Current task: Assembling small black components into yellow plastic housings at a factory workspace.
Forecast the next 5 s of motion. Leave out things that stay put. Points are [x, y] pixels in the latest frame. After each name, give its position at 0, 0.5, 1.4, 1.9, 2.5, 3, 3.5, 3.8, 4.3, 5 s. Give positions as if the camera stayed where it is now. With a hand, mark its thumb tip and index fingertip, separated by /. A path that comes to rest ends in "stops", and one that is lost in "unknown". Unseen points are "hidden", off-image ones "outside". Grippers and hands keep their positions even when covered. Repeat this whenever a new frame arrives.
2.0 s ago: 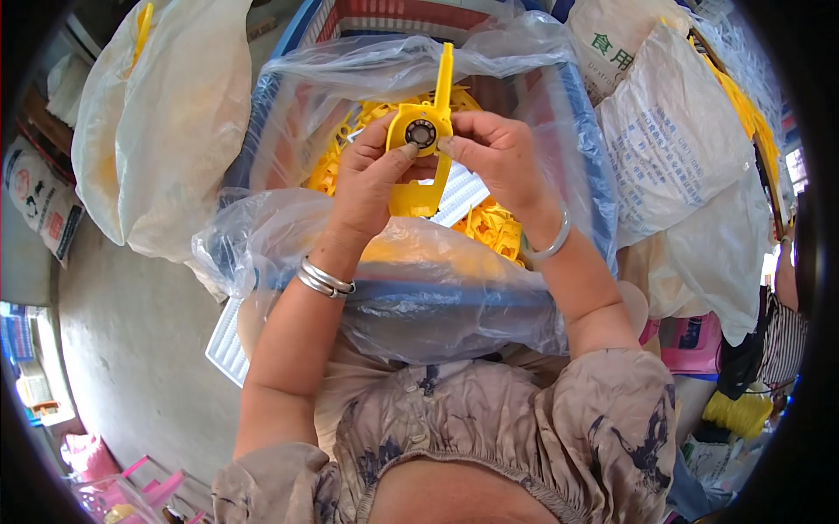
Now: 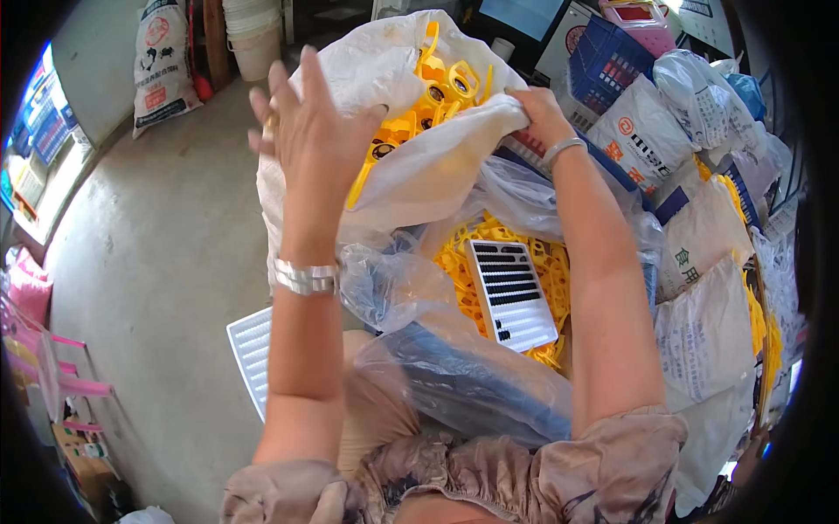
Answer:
white woven sack: [393, 164] [359, 132] [381, 162] stops
yellow plastic housing: hidden hidden hidden hidden hidden hidden [499, 343] [525, 316] [524, 283] [513, 276]
left hand: [366, 116]/[326, 60] [184, 12]/[195, 24] [241, 104]/[227, 62] [340, 254]/[370, 219] [488, 369]/[460, 365] [492, 331]/[489, 318] [506, 289]/[501, 282] [529, 319]/[529, 288] [538, 260]/[540, 263] [521, 251]/[526, 253]
right hand: [512, 94]/[509, 90] [538, 40]/[536, 36] [423, 245]/[378, 201] [582, 290]/[584, 281] [450, 371]/[443, 371] [464, 352]/[461, 352] [522, 317]/[517, 316] [571, 284]/[566, 280] [503, 312]/[503, 312] [494, 328]/[492, 328]

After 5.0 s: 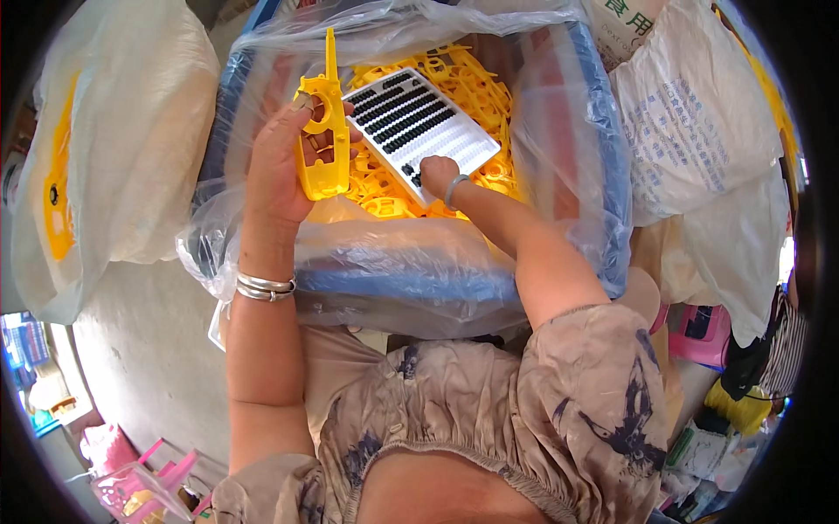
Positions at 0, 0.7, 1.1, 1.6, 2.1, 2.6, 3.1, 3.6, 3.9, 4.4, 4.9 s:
yellow plastic housing: [323, 134] [350, 141] [362, 151] [335, 129] [299, 122] [309, 119] [337, 138] [350, 151] [377, 167] [385, 164] [392, 152]
round black component: hidden [406, 90] [418, 104] hidden hidden hidden [402, 83] [404, 89] [436, 105] [402, 140] [392, 128]
left hand: [299, 103]/[331, 94] [311, 103]/[382, 93] [317, 120]/[390, 104] [287, 100]/[353, 78] [252, 102]/[293, 69] [263, 97]/[312, 68] [302, 96]/[366, 89] [303, 118]/[375, 97] [342, 129]/[404, 122] [349, 106]/[410, 109] [354, 111]/[397, 111]
right hand: [428, 172]/[427, 173] [435, 88]/[424, 76] [448, 116]/[438, 93] [425, 132]/[419, 125] [431, 167]/[428, 168] [426, 171]/[428, 170] [420, 82]/[414, 76] [431, 111]/[427, 83] [433, 113]/[437, 86] [424, 152]/[414, 124] [416, 141]/[408, 120]

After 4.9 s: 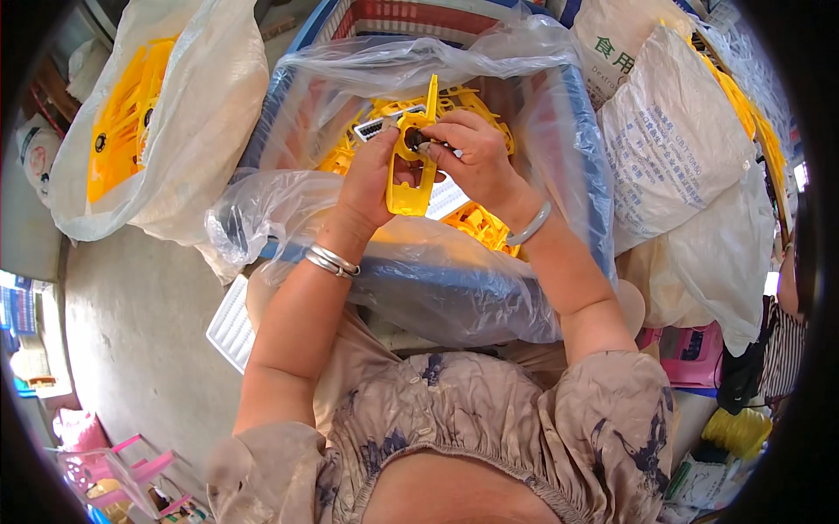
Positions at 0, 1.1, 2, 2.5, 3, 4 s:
left hand: [385, 124]/[418, 128] [417, 150]/[426, 131] [413, 147]/[417, 115] [350, 126]/[355, 119] [309, 129]/[317, 126] [336, 126]/[331, 114]
right hand: [432, 151]/[427, 133] [432, 152]/[428, 137] [435, 131]/[433, 132] outside [386, 239]/[381, 228] [395, 104]/[369, 96]

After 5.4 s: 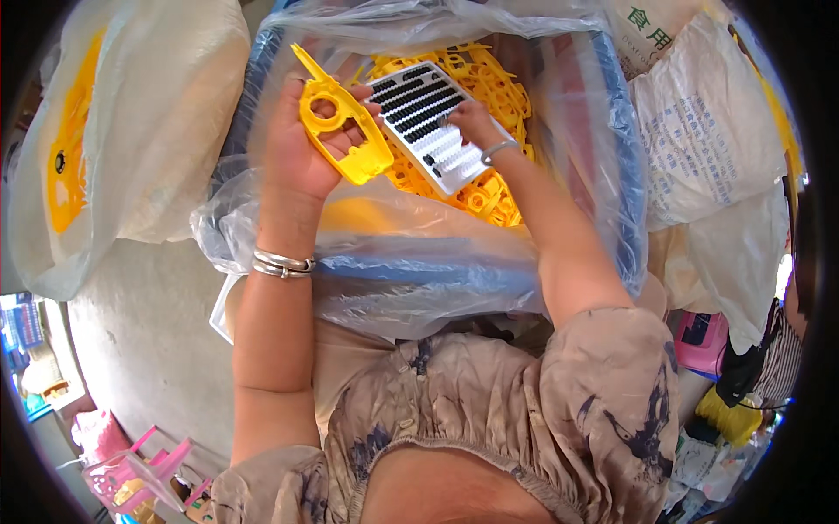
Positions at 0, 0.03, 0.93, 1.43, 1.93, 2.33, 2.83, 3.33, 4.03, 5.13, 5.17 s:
yellow plastic housing: [341, 127] [349, 125] [375, 138] [387, 143] [387, 132] [383, 127] [384, 136] [387, 132] [392, 124] [385, 118] [385, 119]
round black component: hidden hidden [408, 70] [381, 119] [373, 114] [382, 102] [388, 110] [390, 106] [391, 99] stops
left hand: [289, 81]/[343, 74] [298, 81]/[352, 76] [342, 86]/[396, 73] [334, 77]/[410, 87] [337, 77]/[395, 80] [349, 82]/[386, 77] [356, 81]/[400, 92] [389, 110]/[403, 90] [387, 107]/[397, 78] [384, 108]/[388, 69] [385, 108]/[388, 69]
right hand: [445, 120]/[450, 124] [447, 109]/[450, 114] [417, 82]/[417, 57] [402, 133]/[376, 108] [385, 123]/[395, 113] [393, 113]/[394, 98] [408, 117]/[401, 100] [405, 117]/[402, 98] [405, 111]/[402, 94] [407, 103]/[408, 85] [408, 103]/[409, 85]

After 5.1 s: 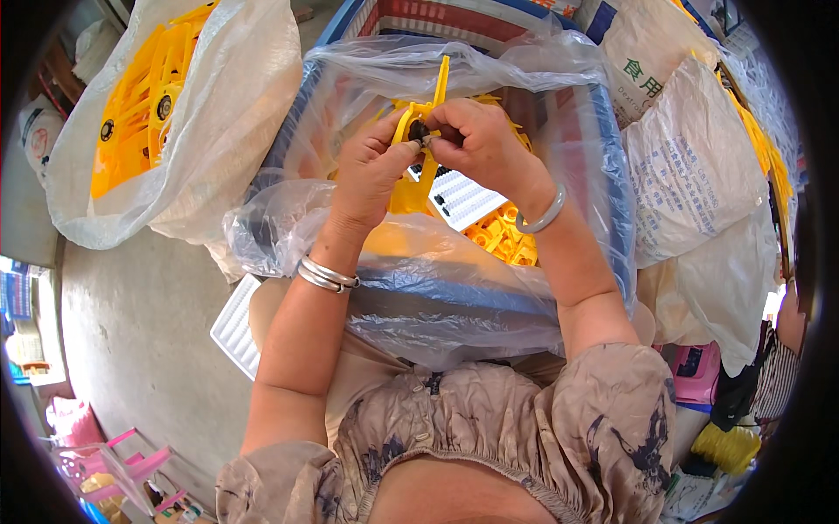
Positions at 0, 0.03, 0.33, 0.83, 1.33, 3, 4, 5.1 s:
left hand: [413, 143]/[417, 112] [414, 143]/[418, 112] [414, 141]/[418, 116] [401, 135]/[410, 111] [392, 130]/[411, 121] [351, 124]/[354, 114] [351, 132]/[360, 123] [392, 137]/[386, 126]
right hand: [433, 141]/[435, 126] [433, 141]/[435, 126] [426, 144]/[433, 131] [431, 138]/[434, 120] [431, 131]/[422, 113] unknown

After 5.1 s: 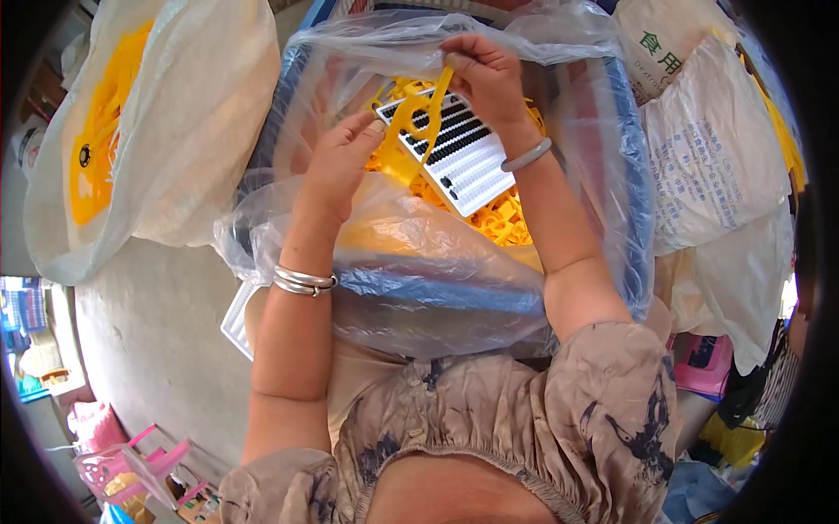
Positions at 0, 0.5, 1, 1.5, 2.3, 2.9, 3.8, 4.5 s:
yellow plastic housing: [412, 134] [407, 150] [367, 137] [362, 136] [365, 132] [374, 133] [385, 138] [383, 124]
round black component: hidden hidden hidden hidden [397, 77] [417, 75] [383, 118] [378, 103]
left hand: [382, 125]/[377, 112] [380, 106]/[441, 120] [339, 103]/[382, 92] [341, 100]/[378, 101] [329, 106]/[377, 92] [336, 95]/[390, 98] [380, 122]/[390, 103] [358, 109]/[371, 84]
right hand: [452, 55]/[445, 48] [451, 39]/[445, 32] [454, 194]/[457, 192] [451, 151]/[451, 152] [425, 81]/[416, 68] [433, 85]/[431, 70] [399, 129]/[402, 119] [402, 105]/[389, 83]

